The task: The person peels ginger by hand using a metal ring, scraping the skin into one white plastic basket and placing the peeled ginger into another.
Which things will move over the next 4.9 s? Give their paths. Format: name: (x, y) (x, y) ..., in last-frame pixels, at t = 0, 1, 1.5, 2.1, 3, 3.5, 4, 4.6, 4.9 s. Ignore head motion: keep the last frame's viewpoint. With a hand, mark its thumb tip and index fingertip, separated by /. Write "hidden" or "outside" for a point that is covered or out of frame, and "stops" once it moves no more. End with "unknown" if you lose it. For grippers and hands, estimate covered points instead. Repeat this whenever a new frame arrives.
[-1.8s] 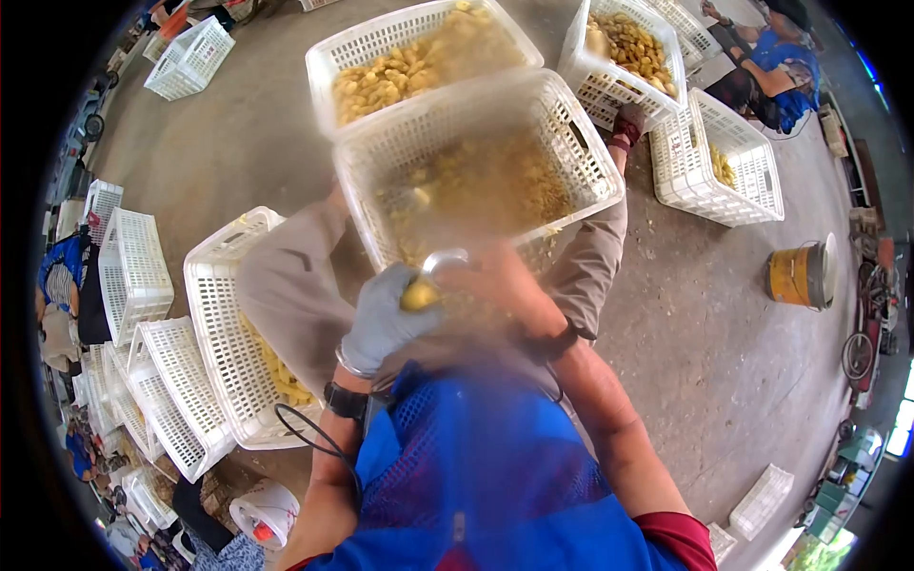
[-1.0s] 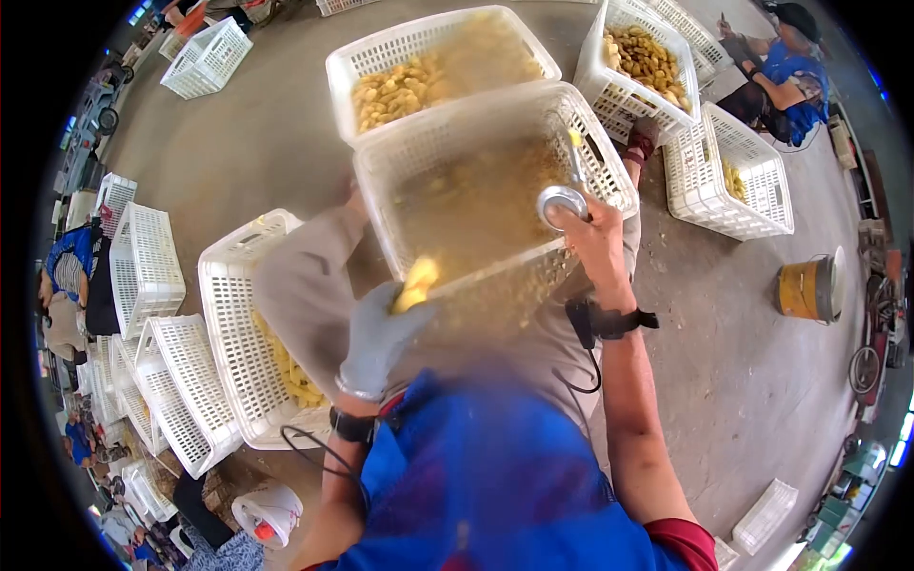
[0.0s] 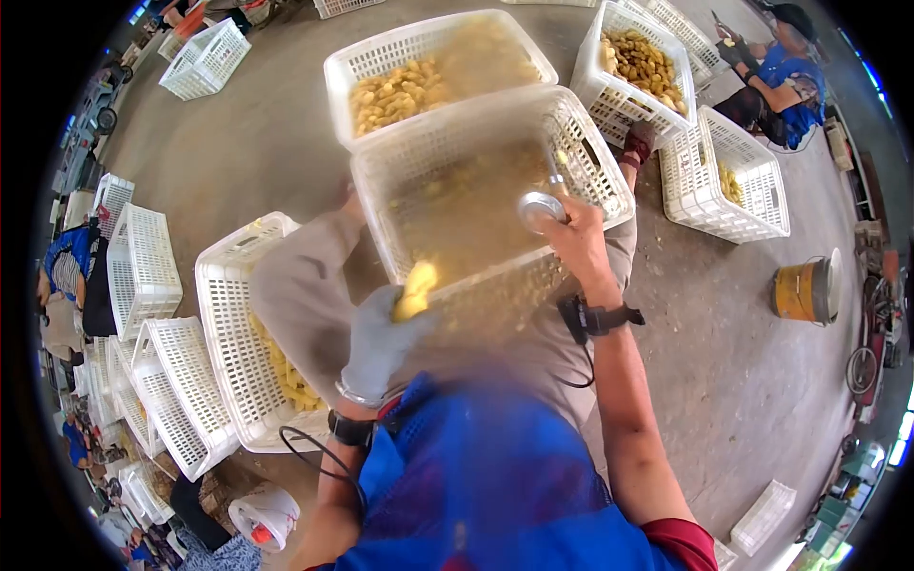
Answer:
yellow ginger piece: (416, 290) (430, 291) (432, 291) (433, 294) (428, 284) (438, 295) (437, 295) (437, 306) (430, 287)
metal ring peeler with curved blade: (543, 211) (467, 267) (476, 259) (478, 245) (491, 237) (488, 248) (472, 256) (463, 282) (462, 271)
left hand: (435, 310)/(418, 300) (446, 314)/(425, 291) (447, 319)/(422, 292) (451, 321)/(427, 295) (446, 306)/(425, 291) (419, 297)/(449, 300) (433, 297)/(448, 293) (452, 315)/(447, 304) (442, 312)/(431, 306)
right hand: (518, 220)/(512, 207) (465, 261)/(463, 245) (464, 274)/(469, 254) (464, 263)/(467, 248) (474, 252)/(478, 234) (478, 262)/(480, 245) (467, 263)/(467, 247) (458, 288)/(456, 272) (462, 260)/(466, 249)

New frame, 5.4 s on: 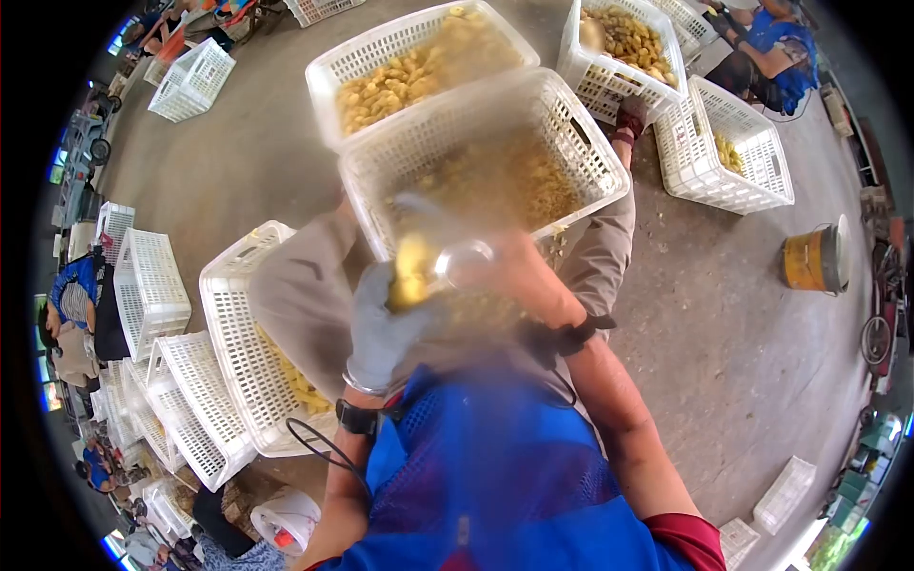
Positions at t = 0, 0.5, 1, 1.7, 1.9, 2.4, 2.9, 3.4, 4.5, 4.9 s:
yellow ginger piece: (411, 271) (414, 266) (418, 273) (420, 258) (422, 257) (430, 266) (437, 260) (425, 259) (418, 279) (423, 277)
metal ring peeler with curved blade: (463, 264) (458, 264) (455, 275) (459, 265) (458, 266) (474, 247) (471, 249) (454, 261) (468, 249) (461, 262)
left hand: (433, 303)/(407, 266) (440, 290)/(405, 247) (432, 304)/(409, 259) (429, 282)/(410, 247) (427, 280)/(412, 245) (429, 295)/(427, 264) (432, 280)/(441, 260) (435, 278)/(442, 257) (399, 265)/(427, 255) (420, 271)/(438, 271)
right hand: (453, 268)/(450, 251) (453, 272)/(447, 279) (451, 282)/(447, 271) (462, 269)/(453, 282) (453, 261)/(448, 279) (458, 249)/(458, 250) (459, 246)/(456, 254) (438, 262)/(438, 261) (454, 254)/(458, 247) (446, 269)/(452, 257)

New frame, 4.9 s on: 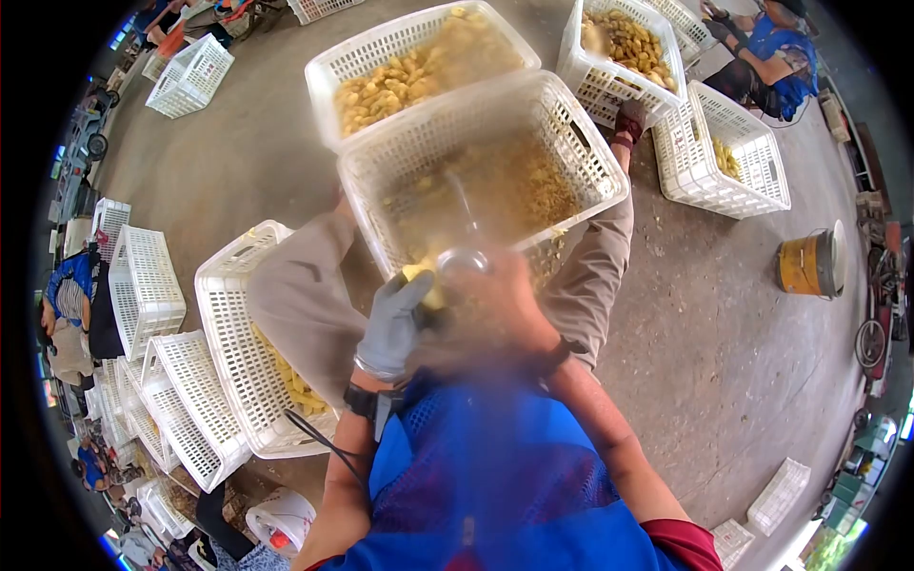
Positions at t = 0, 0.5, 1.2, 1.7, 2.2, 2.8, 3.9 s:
metal ring peeler with curved blade: (463, 266) (456, 243) (467, 226) (490, 211) (463, 236) (446, 254) (433, 257)
right hand: (448, 272)/(453, 261) (442, 254)/(450, 240) (445, 240)/(449, 231) (473, 220)/(478, 208) (449, 236)/(451, 226) (436, 254)/(439, 240) (438, 259)/(444, 250)

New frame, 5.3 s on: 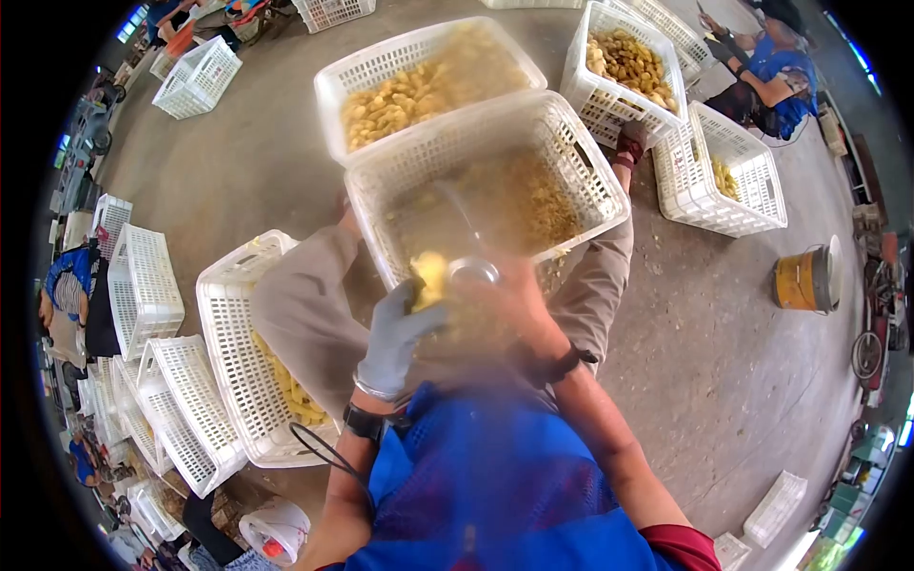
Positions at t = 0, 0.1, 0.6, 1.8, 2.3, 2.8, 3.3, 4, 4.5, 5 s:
yellow ginger piece: (428, 277) (425, 284) (424, 302) (422, 294) (413, 284) (410, 288) (408, 287) (406, 301) stops
metal ring peeler with curved blade: (473, 277) (465, 286) (464, 286) (461, 269) (511, 226) (445, 287) (445, 296) (481, 291) (443, 301) (443, 305)
left hand: (440, 307)/(435, 278) (439, 314)/(436, 284) (432, 315)/(421, 287) (421, 302)/(420, 278) (413, 302)/(411, 266) (415, 295)/(408, 276) (410, 298)/(403, 276) (377, 272)/(413, 270) (421, 298)/(417, 266) (387, 279)/(409, 265)
right hand: (458, 281)/(460, 275) (453, 290)/(457, 284) (452, 291)/(453, 280) (447, 271)/(447, 265) (493, 227)/(494, 222) (463, 325)/(467, 316) (474, 321)/(475, 315) (477, 295)/(482, 274) (455, 337)/(463, 328) (457, 341)/(458, 331)

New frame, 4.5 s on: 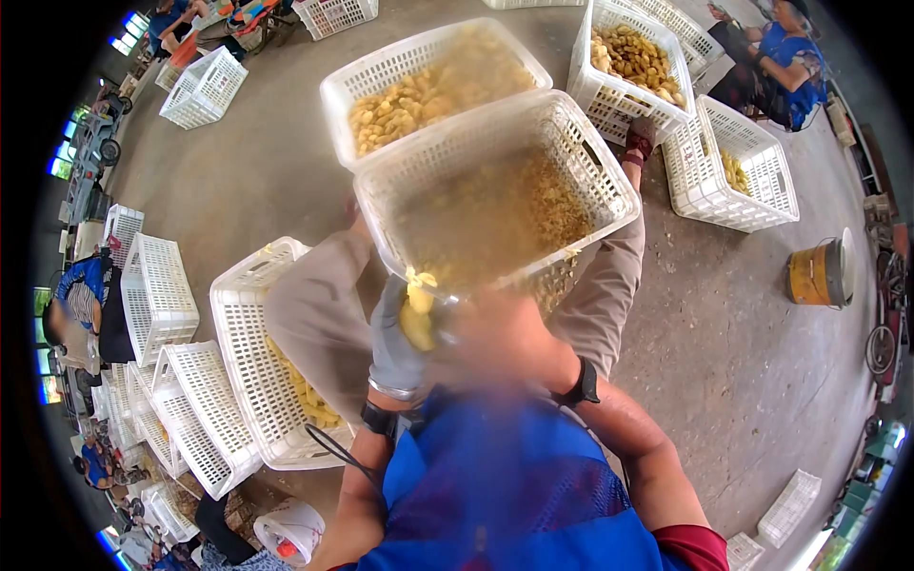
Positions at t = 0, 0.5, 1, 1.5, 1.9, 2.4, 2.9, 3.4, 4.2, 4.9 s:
yellow ginger piece: (417, 310) (415, 310) (411, 315) (433, 292) (451, 303) (440, 289) (440, 301) (434, 300) (444, 303) (428, 294)
metal ring peeler with curved blade: (451, 305) (452, 309) (506, 291) (499, 292) (482, 291) (498, 271) (480, 284) (475, 283) (490, 268) (508, 298)
left hand: (429, 303)/(425, 271) (395, 284)/(418, 270) (373, 284)/(408, 280) (431, 315)/(426, 266) (450, 320)/(442, 269) (449, 324)/(417, 255) (455, 322)/(430, 262) (446, 318)/(413, 249) (449, 323)/(426, 256) (449, 327)/(434, 279)
right hand: (464, 341)/(471, 332) (466, 345)/(467, 335) (501, 291)/(500, 279) (485, 295)/(483, 282) (469, 294)/(467, 287) (483, 277)/(485, 261) (464, 288)/(463, 280) (462, 285)/(459, 277) (471, 267)/(472, 273) (499, 311)/(491, 303)

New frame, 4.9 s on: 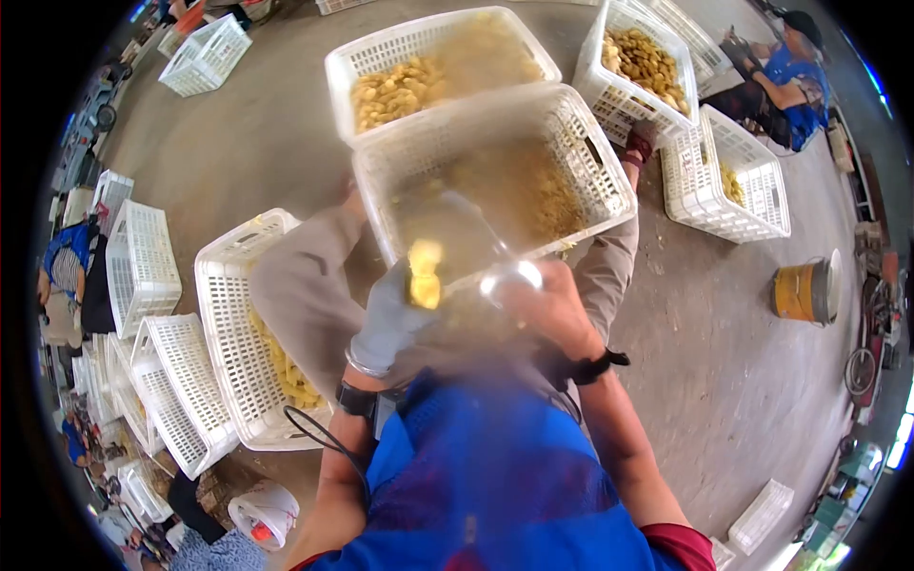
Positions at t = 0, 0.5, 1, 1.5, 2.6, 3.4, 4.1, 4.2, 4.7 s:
yellow ginger piece: (424, 274) (407, 268) (407, 268) (408, 259) (401, 233) (397, 210) (389, 212) (392, 214) (377, 216)
metal ring peeler with curved blade: (510, 283) (524, 336) (518, 335) (515, 333) (505, 308) (496, 292) (488, 287) (492, 288) (483, 298)
left hand: (444, 310)/(431, 260) (428, 305)/(411, 255) (424, 304)/(412, 254) (421, 273)/(402, 247) (423, 253)/(387, 217) (422, 232)/(392, 198) (414, 224)/(381, 206) (416, 224)/(385, 203) (414, 236)/(390, 208)
right hand: (500, 295)/(491, 286) (517, 350)/(498, 329) (510, 348)/(496, 340) (505, 341)/(514, 347) (503, 303)/(495, 310) (488, 282)/(474, 308) (483, 273)/(468, 312) (490, 273)/(473, 310) (465, 312)/(463, 304)

